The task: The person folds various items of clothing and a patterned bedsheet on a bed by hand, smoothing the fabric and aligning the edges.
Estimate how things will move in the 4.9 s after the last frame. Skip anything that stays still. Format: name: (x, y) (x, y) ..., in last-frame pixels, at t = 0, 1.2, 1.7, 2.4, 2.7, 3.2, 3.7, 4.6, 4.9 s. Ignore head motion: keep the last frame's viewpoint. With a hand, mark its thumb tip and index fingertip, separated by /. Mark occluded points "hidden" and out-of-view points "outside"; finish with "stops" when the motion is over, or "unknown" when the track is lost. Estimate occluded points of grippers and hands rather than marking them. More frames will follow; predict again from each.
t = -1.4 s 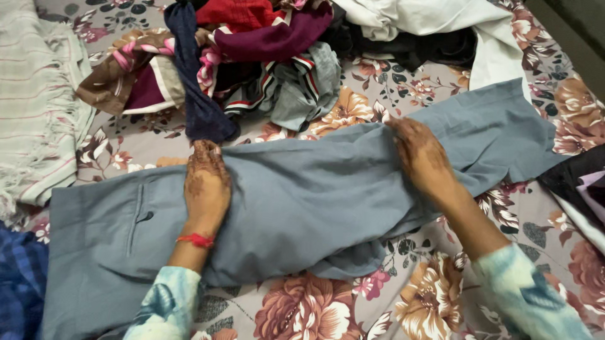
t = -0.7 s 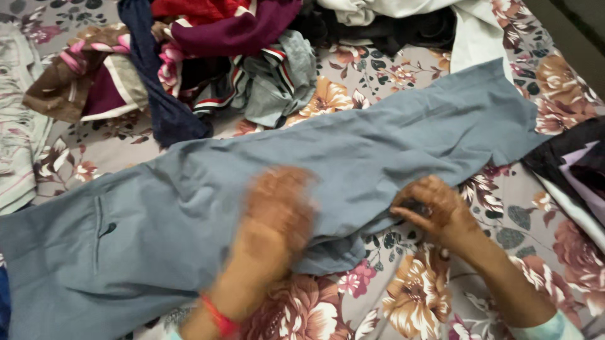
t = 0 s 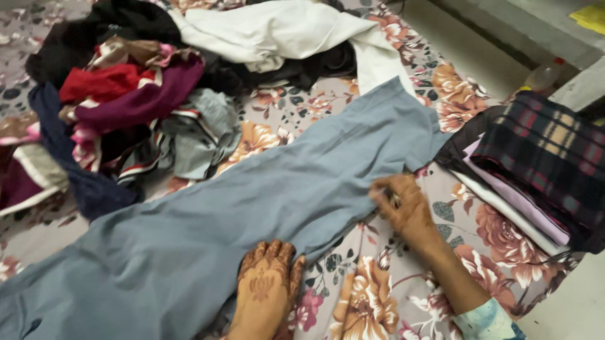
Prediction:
grey-blue trousers: (222, 231) (307, 168) (318, 168) (300, 159) (305, 151) (292, 157) (304, 152) (283, 163) (270, 163)
left hand: (300, 255)/(291, 249) (410, 122)/(395, 116) (467, 125)/(458, 118) (392, 81)/(394, 83) (402, 89)/(403, 93) (362, 54)/(376, 65) (399, 69)/(405, 83) (345, 42)/(355, 52) (334, 28)/(336, 26)
right hand: (373, 200)/(378, 191) (417, 131)/(428, 125) (472, 125)/(492, 114) (417, 139)/(421, 119) (415, 140)/(417, 121) (416, 136)/(434, 124) (401, 160)/(406, 143) (453, 113)/(460, 106) (420, 126)/(424, 110)

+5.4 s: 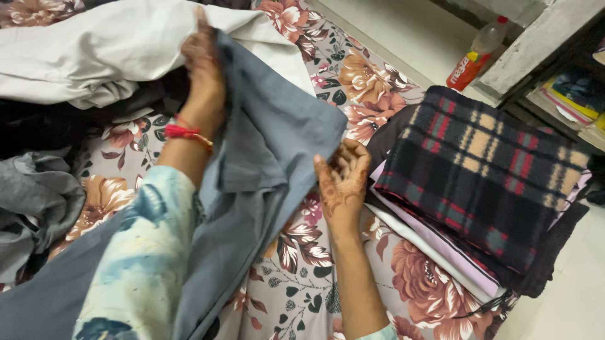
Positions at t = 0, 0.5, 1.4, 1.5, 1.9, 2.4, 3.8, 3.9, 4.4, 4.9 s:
grey-blue trousers: (71, 283) (100, 269) (110, 255) (110, 254) (113, 274) (66, 310) outside outside outside outside
left hand: (207, 27)/(202, 35) (258, 100)/(239, 88) (242, 91)/(230, 80) (247, 98)/(228, 74) (281, 247)/(268, 200) (232, 294)/(224, 277) (205, 304)/(161, 248) (206, 303)/(158, 250) (209, 301)/(163, 258) outside
right hand: (313, 156)/(340, 138) (270, 187)/(277, 162) (327, 168)/(346, 132) (324, 173)/(347, 135) (293, 170)/(310, 142) (268, 180)/(273, 201) (265, 212)/(261, 190) (277, 203)/(268, 187) (199, 247)/(193, 214) (195, 239)/(197, 197)

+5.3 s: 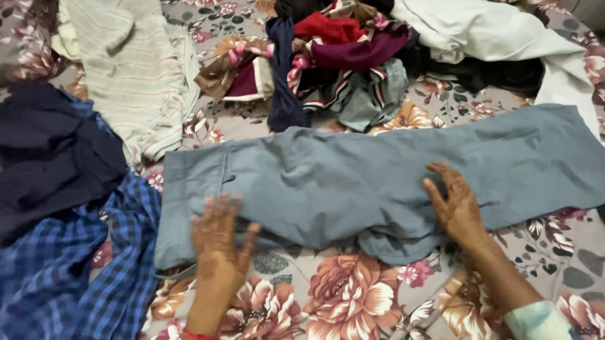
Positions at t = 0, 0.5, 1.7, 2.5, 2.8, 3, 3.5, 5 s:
grey-blue trousers: (364, 189) (364, 189) (308, 197) (311, 187) (314, 183) (306, 183) (315, 180) (355, 200)
left hand: (257, 225)/(231, 190) (230, 248)/(213, 211) (154, 232)/(124, 203) (182, 279)/(151, 268) (179, 266)/(135, 250) (176, 259)/(144, 251) (177, 257)/(152, 258) (212, 291)/(228, 266)
right hand: (421, 186)/(427, 166) (322, 256)/(317, 215) (174, 171)/(182, 152) (157, 194)/(168, 172) (164, 178)/(181, 162) (158, 163)/(176, 149) (171, 158)/(181, 144) (356, 270)/(354, 256)

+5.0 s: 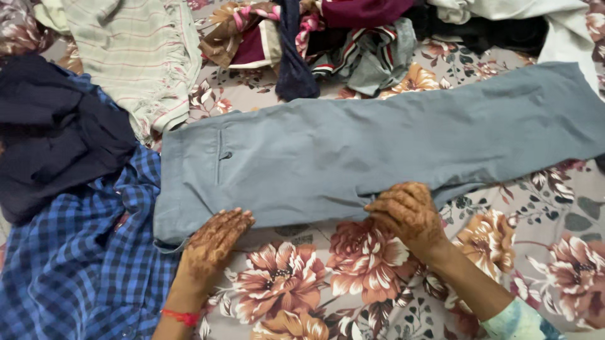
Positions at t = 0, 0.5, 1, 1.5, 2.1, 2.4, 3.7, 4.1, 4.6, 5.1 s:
grey-blue trousers: (369, 151) (369, 153) (363, 165) (371, 159) (375, 162) (370, 165) (362, 152) (363, 156) (355, 150) (362, 148)
left hand: (234, 241)/(249, 217) (226, 245)/(244, 224) (273, 252)/(276, 224) (368, 246)/(373, 222) (367, 245)/(372, 224) (361, 246)/(362, 226) (324, 141)/(299, 115) (334, 127)/(318, 99) (448, 120)/(443, 87) (440, 121)/(433, 90)
right hand: (370, 218)/(369, 205) (360, 235)/(358, 218) (411, 220)/(415, 204) (452, 209)/(449, 196) (499, 186)/(506, 174) (508, 189)/(512, 177) (449, 124)/(466, 98) (465, 107)/(480, 80) (458, 118)/(463, 90) (528, 88)/(536, 68)

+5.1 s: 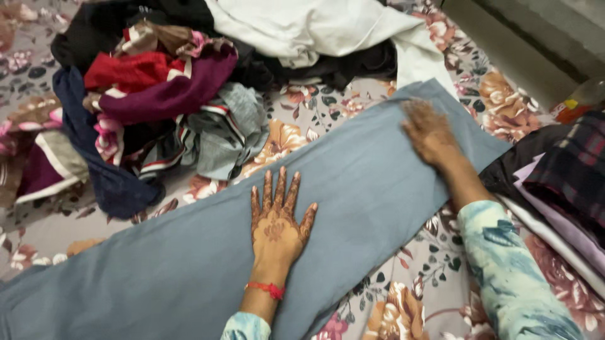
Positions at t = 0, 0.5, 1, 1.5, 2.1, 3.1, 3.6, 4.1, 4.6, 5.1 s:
grey-blue trousers: (241, 250) (239, 252) (245, 253) (240, 255) (191, 265) (199, 289) (205, 275) (223, 261) (210, 260) (217, 278)
left hand: (313, 206)/(296, 172) (313, 202)/(293, 168) (314, 200)/(294, 168) (307, 201)/(292, 176) (261, 209)/(245, 188) (231, 187)/(230, 173) (333, 154)/(327, 136) (339, 129)/(326, 124) (337, 133)/(325, 122) (353, 180)/(349, 150)
right hand: (401, 129)/(404, 106) (441, 107)/(456, 90) (460, 104)/(486, 107) (426, 133)/(446, 110) (297, 299)/(295, 247) outside/(268, 319) (401, 254)/(400, 226) (414, 251)/(421, 243) (441, 246)/(442, 246) (430, 240)/(422, 228)

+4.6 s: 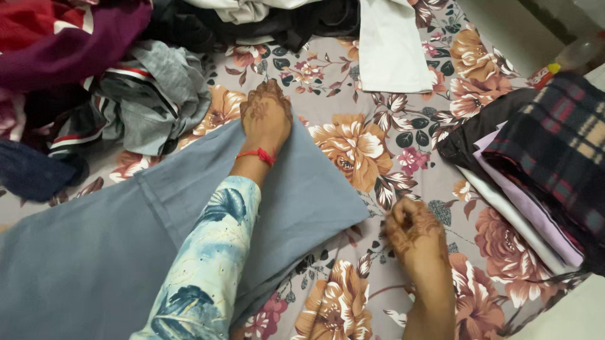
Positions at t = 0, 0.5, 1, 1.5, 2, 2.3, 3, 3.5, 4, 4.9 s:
grey-blue trousers: (151, 241) (145, 260) (148, 238) (145, 244) (105, 283) (97, 295) (84, 295) (96, 296) (70, 310) (72, 309)
left hand: (288, 101)/(275, 88) (296, 151)/(291, 118) (298, 99)/(288, 98) (251, 169)/(246, 132) (204, 198)/(186, 164) (146, 190)/(127, 175) (119, 177)/(110, 171) (136, 172)/(135, 170) (87, 204)/(85, 193) (161, 220)/(130, 186)
right hand: (388, 218)/(389, 217) (375, 212)/(368, 200) (299, 235)/(310, 191) (297, 245)/(313, 188) (225, 315)/(207, 269) (184, 336)/(170, 300) (183, 308)/(188, 285) (184, 307)/(175, 289) outside (200, 287)/(203, 237)

